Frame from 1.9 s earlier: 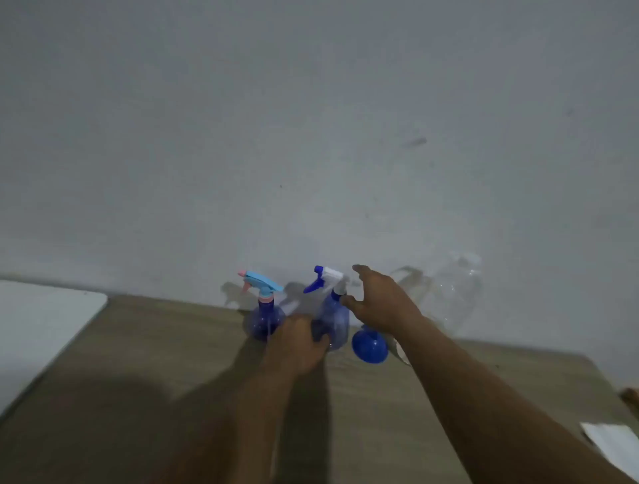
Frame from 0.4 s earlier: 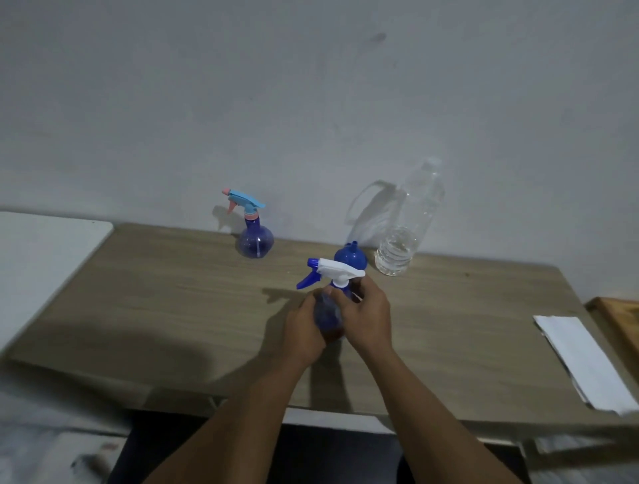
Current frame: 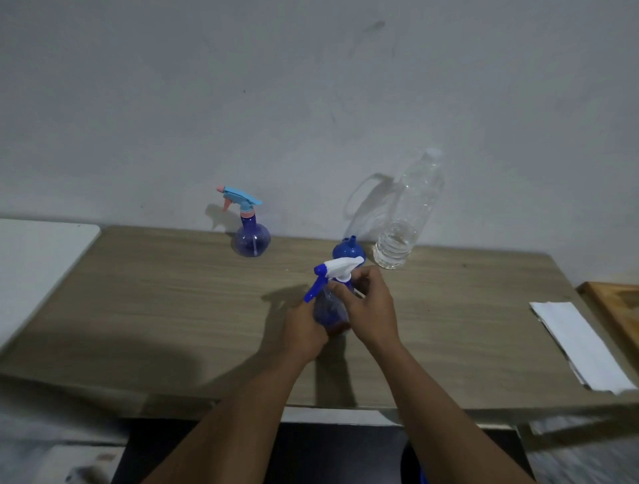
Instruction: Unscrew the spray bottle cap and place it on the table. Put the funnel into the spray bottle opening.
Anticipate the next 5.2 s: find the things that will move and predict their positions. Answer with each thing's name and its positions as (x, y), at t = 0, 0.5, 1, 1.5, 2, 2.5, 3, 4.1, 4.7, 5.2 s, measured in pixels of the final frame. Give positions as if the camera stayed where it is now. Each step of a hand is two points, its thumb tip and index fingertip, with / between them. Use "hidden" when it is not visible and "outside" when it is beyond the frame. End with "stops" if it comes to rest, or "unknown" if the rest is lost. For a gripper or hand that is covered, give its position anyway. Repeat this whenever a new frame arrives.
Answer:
translucent blue spray bottle body: (330, 310) (328, 306) (327, 306) (327, 307) (330, 307) (329, 304) (325, 305) (306, 300) stops
white and blue trigger spray head: (336, 271) (344, 272) (340, 270) (337, 269) (338, 268) (334, 246) (379, 147) (358, 307) (356, 304) (354, 310)
left hand: (333, 319)/(327, 304) (341, 314)/(332, 289) (345, 317)/(330, 289) (338, 318)/(329, 292) (329, 322)/(328, 286) (322, 320)/(324, 288) (329, 317)/(324, 287) (313, 321)/(299, 276) (316, 311)/(299, 277) (315, 310)/(296, 275)
right hand: (333, 283)/(347, 278) (339, 289)/(339, 272) (337, 285)/(339, 274) (332, 286)/(341, 272) (338, 284)/(347, 249) (337, 260)/(348, 230) (374, 172)/(399, 142) (369, 313)/(371, 309) (366, 288)/(378, 278) (337, 260)/(353, 247)

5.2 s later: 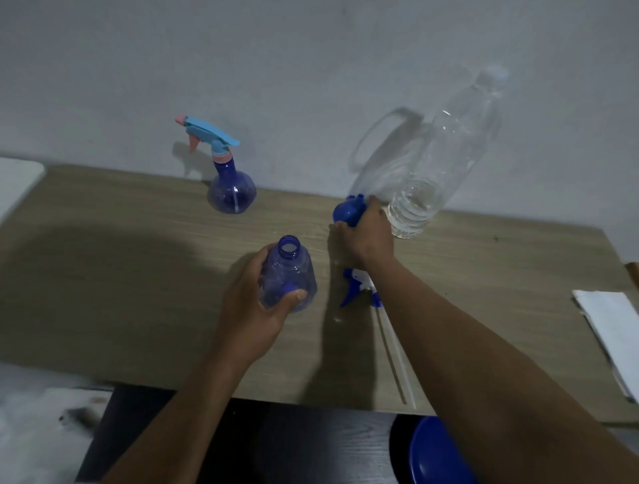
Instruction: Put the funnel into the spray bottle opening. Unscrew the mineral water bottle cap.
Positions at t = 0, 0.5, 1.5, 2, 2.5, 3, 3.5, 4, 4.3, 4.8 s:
blue plastic funnel: (350, 211) (341, 208) (287, 203) (279, 211) (282, 230) stops
clear plastic water bottle: (447, 158) (447, 158) (447, 158) (447, 158) (447, 158) (447, 158) (447, 158) (447, 158) (448, 160) (474, 188)
small white bottle cap: (493, 77) (493, 77) (493, 77) (493, 77) (493, 77) (493, 77) (493, 77) (493, 77) (485, 79) (523, 100)
left hand: (302, 292)/(280, 246) (300, 294)/(281, 249) (303, 293)/(279, 248) (304, 294)/(280, 246) (300, 294)/(279, 244) (295, 298)/(280, 249) (289, 316)/(256, 291) (432, 245)/(391, 201) (459, 207)/(419, 161) (485, 238)/(437, 189)
right hand: (338, 224)/(359, 209) (328, 217)/(355, 199) (274, 226)/(321, 163) (264, 244)/(311, 179) (267, 262)/(307, 202) (266, 270)/(309, 200) (327, 228)/(348, 196) (463, 131)/(522, 69) (448, 131)/(494, 79) (495, 150)/(544, 84)

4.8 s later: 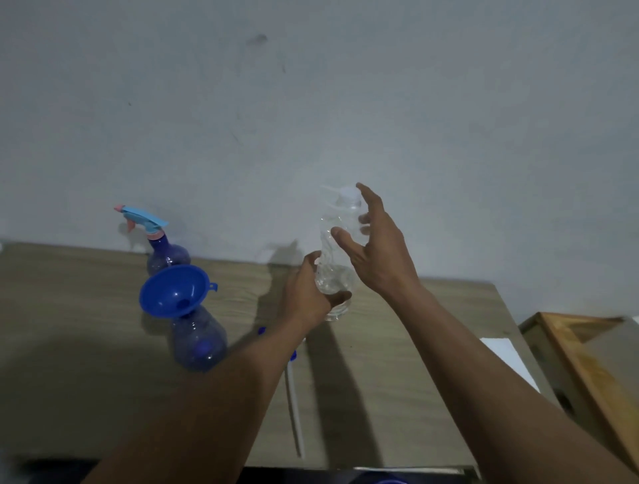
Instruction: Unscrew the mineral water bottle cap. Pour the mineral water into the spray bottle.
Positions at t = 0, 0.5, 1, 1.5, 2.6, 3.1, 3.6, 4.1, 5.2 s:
clear plastic water bottle: (338, 254) (348, 312) (342, 312) (343, 310) (345, 307) (344, 306) (344, 302) (344, 305) (300, 299)
small white bottle cap: (348, 195) (365, 251) (362, 256) (360, 255) (367, 236) (378, 358) (356, 394) hidden (340, 397)
left hand: (357, 294)/(324, 255) (368, 355)/(324, 294) (372, 337)/(331, 288) (369, 339)/(329, 288) (371, 339)/(332, 283) (370, 348)/(330, 286) (364, 344)/(334, 291) (275, 352)/(272, 335) (195, 303)/(144, 263)
right hand: (336, 228)/(362, 184) (344, 287)/(377, 230) (356, 246)/(366, 256) (351, 252)/(352, 249) (357, 235)/(356, 225) (370, 357)/(375, 347) (364, 377)/(367, 357) (308, 338)/(375, 304) (293, 300)/(288, 221)

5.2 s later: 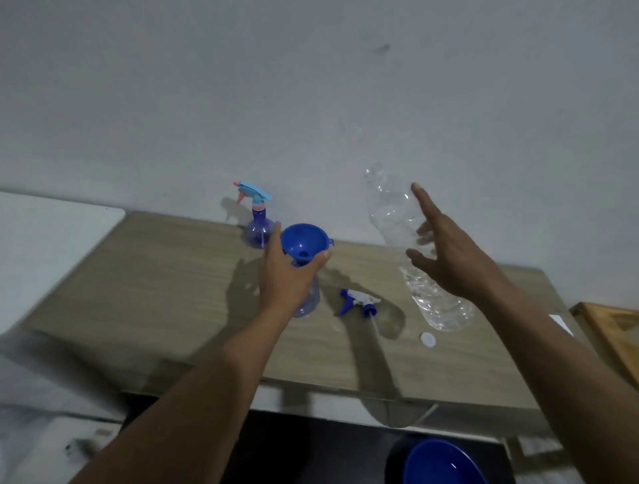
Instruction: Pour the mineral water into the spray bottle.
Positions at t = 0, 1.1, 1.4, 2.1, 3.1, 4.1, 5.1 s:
clear plastic water bottle: (415, 250) (419, 267) (419, 267) (414, 260) (414, 258) (396, 251) (427, 244)
left hand: (329, 251)/(280, 222) (325, 251)/(292, 229) (326, 251)/(291, 227) (325, 251)/(296, 230) (325, 250)/(297, 230) (324, 247)/(303, 229) (328, 251)/(307, 232)
right hand: (403, 253)/(417, 187) (401, 264)/(366, 208) (398, 263)/(360, 208) (395, 257)/(352, 205) (397, 254)/(352, 201) (381, 253)/(389, 185) (404, 255)/(464, 216)

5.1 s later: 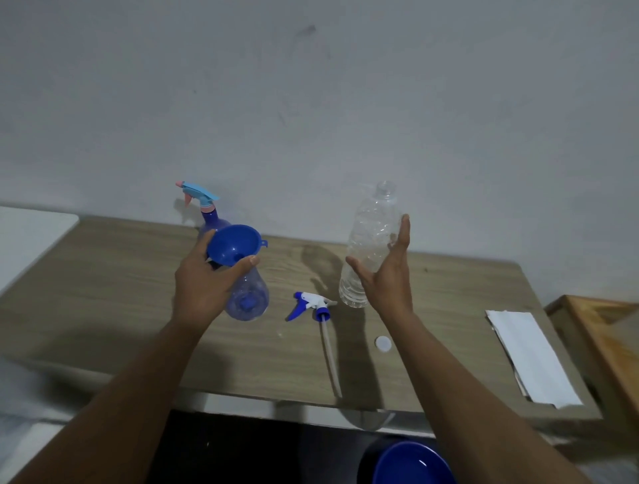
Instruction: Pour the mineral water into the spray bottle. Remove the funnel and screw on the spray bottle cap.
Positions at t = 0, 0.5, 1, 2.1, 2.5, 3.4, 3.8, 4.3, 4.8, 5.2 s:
translucent blue spray bottle body: (246, 293) (246, 293) (244, 290) (235, 278) (238, 279) (233, 285) (236, 284) (234, 283) (233, 286) (242, 289)
white and blue trigger spray head: (313, 303) (313, 303) (313, 303) (313, 303) (313, 303) (302, 271) (268, 158) (231, 189) (234, 241) (233, 247)
blue plastic funnel: (235, 245) (237, 246) (231, 242) (286, 257) (288, 269) (275, 274) stops
clear plastic water bottle: (370, 245) (353, 240) stops
left hand: (254, 257)/(235, 237) (262, 268)/(210, 219) (253, 284)/(238, 272) (254, 286)/(242, 255) (254, 287)/(245, 257) (252, 289)/(242, 261) (250, 289)/(249, 267) (254, 285)/(249, 259) (254, 283)/(241, 260) (257, 288)/(248, 262)
right hand: (348, 257)/(408, 213) (322, 212)/(374, 174) (215, 261)/(233, 215) (274, 268)/(293, 251) (287, 277)/(308, 259) (306, 280)/(311, 266) (265, 169)/(277, 145) (231, 200)/(239, 179) (241, 251)/(233, 232) (240, 261)/(234, 243)

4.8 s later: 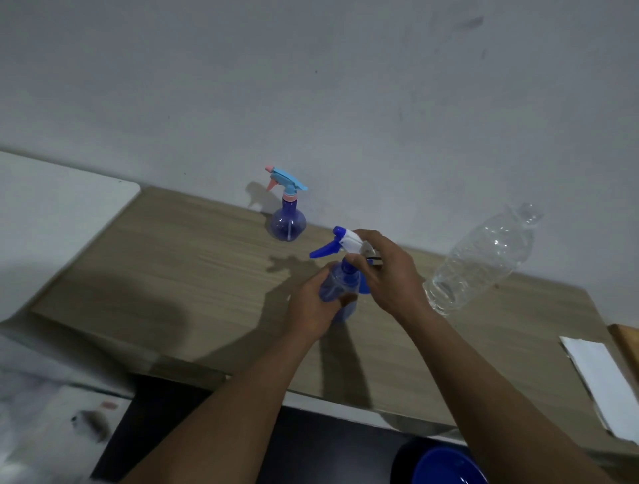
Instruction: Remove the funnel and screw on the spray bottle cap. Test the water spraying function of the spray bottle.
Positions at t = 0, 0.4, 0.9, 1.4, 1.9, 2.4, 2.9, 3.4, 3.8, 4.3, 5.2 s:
translucent blue spray bottle body: (339, 290) (341, 293) (339, 293) (338, 295) (338, 294) (338, 293) (339, 295) (338, 293) (341, 300) (349, 368) outside
white and blue trigger spray head: (347, 244) (343, 249) (356, 245) (363, 251) (364, 249) (364, 250) (364, 251) (366, 252) (371, 259) (346, 283) (304, 373)
left hand: (354, 288)/(346, 263) (354, 293)/(343, 264) (348, 298)/(348, 268) (351, 308)/(341, 274) (354, 307)/(344, 271) (353, 308)/(344, 275) (353, 305)/(348, 274) (348, 304)/(344, 274) (340, 313)/(337, 280) (277, 316)/(253, 287) (220, 340)/(188, 305)
right hand: (353, 255)/(350, 234) (351, 266)/(346, 245) (346, 271)/(348, 266) (343, 268)/(354, 264) (350, 270)/(354, 267) (346, 271)/(354, 267) (351, 273)/(352, 264) (350, 274)/(347, 271) (344, 266)/(376, 254) (328, 285)/(325, 279) (284, 378)/(302, 397)

